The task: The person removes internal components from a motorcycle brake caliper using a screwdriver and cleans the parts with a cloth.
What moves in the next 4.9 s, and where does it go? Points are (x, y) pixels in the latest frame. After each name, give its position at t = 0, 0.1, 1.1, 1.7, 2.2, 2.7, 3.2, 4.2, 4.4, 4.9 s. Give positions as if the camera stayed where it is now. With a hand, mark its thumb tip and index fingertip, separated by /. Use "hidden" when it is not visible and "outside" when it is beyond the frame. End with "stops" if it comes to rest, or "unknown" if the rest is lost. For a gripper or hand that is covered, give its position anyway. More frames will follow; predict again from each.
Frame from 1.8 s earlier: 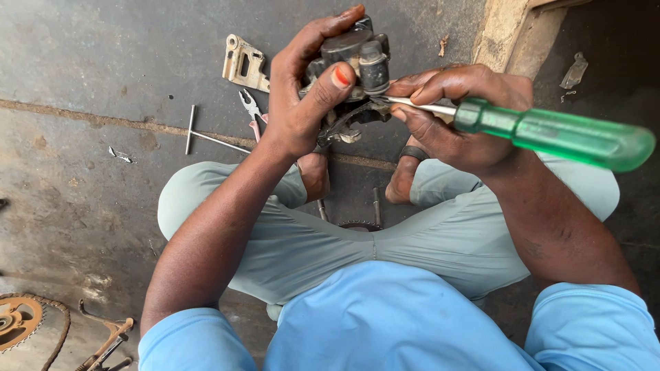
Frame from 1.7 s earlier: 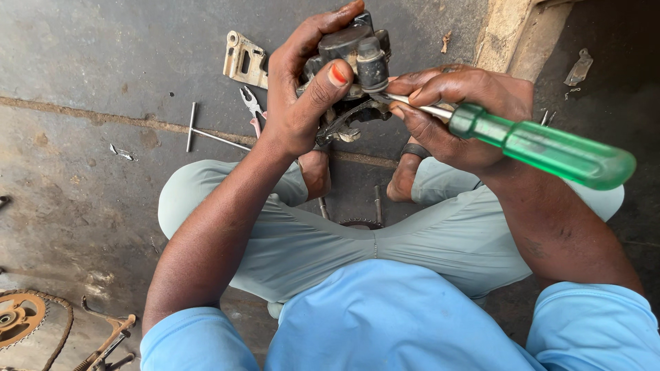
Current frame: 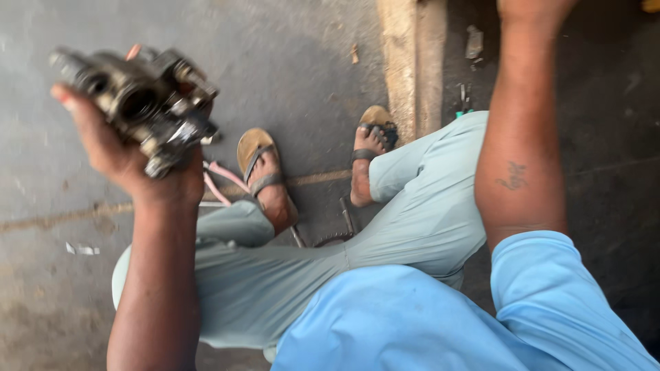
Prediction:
black metal brake caliper: (142, 103) (138, 100) (97, 101) (92, 99) (123, 90) (223, 102) (234, 106) (244, 105) (242, 102) (252, 98)
green-handled screwdriver: hidden hidden hidden outside outside (377, 109) (345, 135) (371, 106) (360, 119) (370, 88)
left hand: (60, 104)/(127, 64) (48, 114)/(124, 69) outside/(95, 66) outside/(64, 63) (27, 92)/(97, 51) (210, 107)/(202, 49) (219, 101)/(220, 57) (233, 106)/(222, 54) (238, 108)/(224, 49) (253, 106)/(229, 52)

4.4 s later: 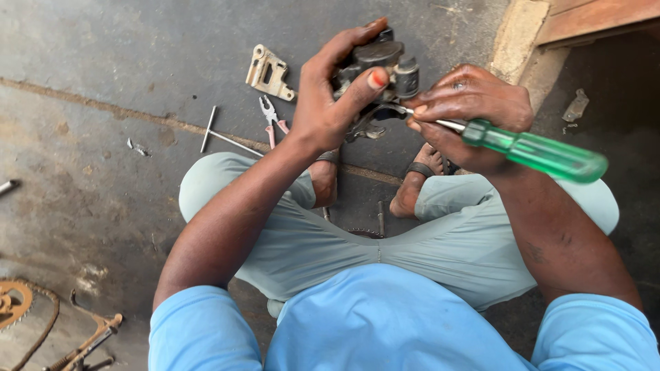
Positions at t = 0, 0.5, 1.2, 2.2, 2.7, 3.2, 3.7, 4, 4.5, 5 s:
black metal brake caliper: (377, 80) (384, 79) (376, 81) (371, 82) (344, 66) (342, 52) (327, 52) (333, 53) (353, 95) (332, 65)
green-handled screwdriver: (490, 137) (510, 111) (479, 133) (472, 131) (535, 107) (528, 110) (459, 146) (486, 122) (462, 119) (443, 122)
left hand: (380, 85)/(378, 25) (389, 88)/(378, 29) (380, 82)/(372, 30) (372, 73)/(369, 33) (293, 28)/(350, 33) (283, 36)/(333, 19) (270, 30)/(327, 14) (282, 29)/(335, 15) (296, 37)/(386, 60) (277, 31)/(342, 21)
right hand: (412, 124)/(422, 115) (434, 114)/(438, 105) (412, 115)/(416, 114) (406, 123)/(411, 120) (470, 65)/(483, 63) (471, 68)/(480, 59) (413, 117)/(410, 108) (440, 81)/(442, 68) (407, 135)/(428, 103) (395, 91)/(418, 82)

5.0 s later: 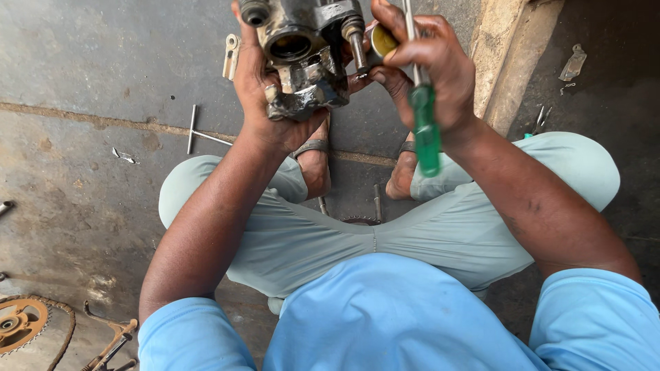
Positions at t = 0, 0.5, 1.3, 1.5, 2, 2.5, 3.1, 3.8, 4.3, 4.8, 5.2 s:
black metal brake caliper: (301, 52) (308, 56) (314, 54) (310, 50) (291, 43) (298, 46) (309, 46) (330, 47) (324, 57) (320, 56) (318, 37)
green-handled screwdriver: (422, 101) (405, 100) (418, 84) (461, 59) (507, 32) (526, 23) (516, 25) (524, 24) (527, 57) (488, 122) (504, 97)
cylindrical metal caliper piston: (383, 42) (381, 45) (387, 41) (400, 32) (447, 11) (450, 13) (441, 15) (451, 10) (471, 55) (445, 93) (462, 61)
left hand: (236, 19)/(307, 3) (237, 21)/(305, 4) (244, 19)/(315, 5) (242, 24)/outside (215, 13)/outside (252, 22)/outside (236, 7)/outside (267, 26)/(326, 15) (278, 75)/(302, 11) (268, 60)/(298, 5) (316, 61)/(297, 14)
right hand: (370, 74)/(390, 60) (379, 73)/(410, 64) (380, 69)/(419, 41) (411, 48)/(431, 26) (463, 27)/(449, 8) (494, 7)/(443, 4) (478, 9)/(452, 5) (469, 33)/outside (480, 77)/(452, 36) (435, 122)/(437, 68) (450, 85)/(461, 35)

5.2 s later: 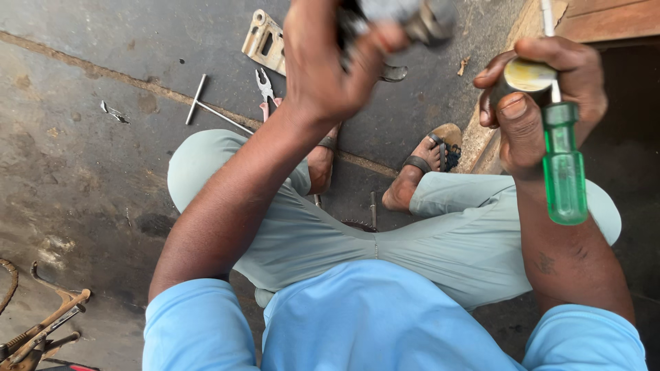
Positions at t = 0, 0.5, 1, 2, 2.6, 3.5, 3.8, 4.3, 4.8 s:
black metal brake caliper: (392, 26) (380, 38) (392, 42) (407, 68) (358, 37) (397, 62) (400, 64) (392, 64) (372, 49)
green-handled screwdriver: (560, 124) (630, 75) (561, 90) (485, 98) (605, 97) (546, 143) (508, 136) (546, 120) (610, 102)
cylindrical metal caliper piston: (526, 80) (547, 93) (504, 91) hidden (528, 95) hidden hidden hidden (528, 108)
left hand: (388, 50)/outside (337, 3)/outside (368, 30)/outside (369, 60)/(405, 8) outside (370, 22)/(381, 44) (381, 29)/(386, 48) (362, 9)/(387, 39) outside/(395, 13)
right hand: (511, 102)/(526, 55) (594, 61)/(541, 51) (518, 55)/(496, 48) (434, 72)/(434, 72) (550, 56)/(534, 56) (480, 103)/(491, 98) (463, 98)/(465, 98) (485, 91)/(489, 89) (555, 79)/(560, 68)

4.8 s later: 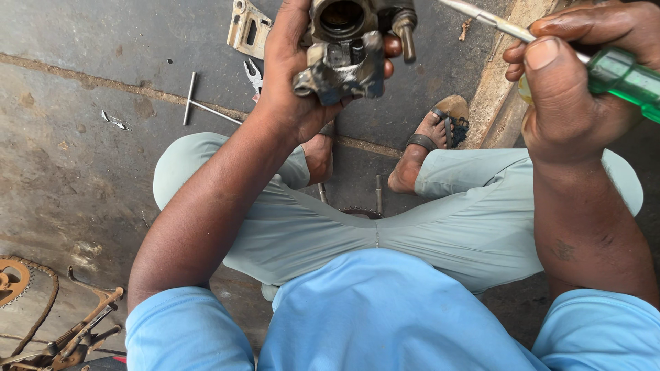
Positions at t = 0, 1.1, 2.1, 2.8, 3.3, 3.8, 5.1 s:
black metal brake caliper: (351, 41) (352, 51) (357, 35) (367, 45) (383, 58) (378, 63) (368, 66)
green-handled screwdriver: (617, 74) (599, 91) (574, 87) (493, 128) (492, 102) (514, 61) (528, 72)
cylindrical metal caliper piston: (525, 89) hidden hidden hidden hidden (455, 94) (459, 105)
left hand: outside/(372, 0) outside outside/(362, 4) (336, 14)/(358, 2) (355, 33)/(367, 10) (355, 28)/(372, 28) (324, 8)/(377, 29)
right hand: (553, 54)/(558, 41) (541, 61)/(554, 46) (521, 54)/(532, 39) (441, 89)/(448, 89) (444, 74)/(443, 71) (457, 58)/(457, 60) (464, 68)/(459, 73)

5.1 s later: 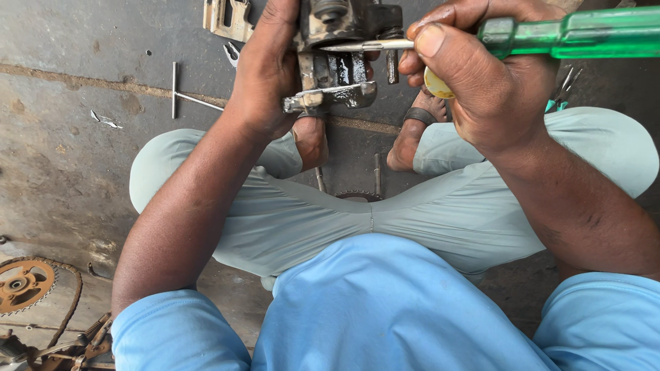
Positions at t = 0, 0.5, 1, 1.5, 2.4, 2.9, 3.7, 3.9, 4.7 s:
black metal brake caliper: (340, 46) (321, 46) (332, 49) (342, 52) (334, 46) (322, 28) (342, 31) (344, 30) (347, 32)
green-handled screwdriver: (514, 37) (463, 102) (506, 52) (516, 42) (559, 17) outside (468, 106) (465, 95) (479, 38)
cylindrical metal caliper piston: (438, 82) (434, 85) (430, 87) (440, 82) (477, 73) (538, 27) hidden hidden (419, 81)
left hand: outside/(347, 2) (263, 3)/outside outside/(336, 1) outside/(345, 3) (277, 1)/outside outside (325, 28)/outside (337, 40)/outside (347, 66)/outside
right hand: (441, 39)/(436, 45) (393, 69)/(404, 63) (438, 44)/(439, 39) (446, 39)/(449, 36) (499, 22)/(481, 38) outside (399, 87)/(404, 79) (395, 85)/(400, 78) (413, 42)/(407, 51)

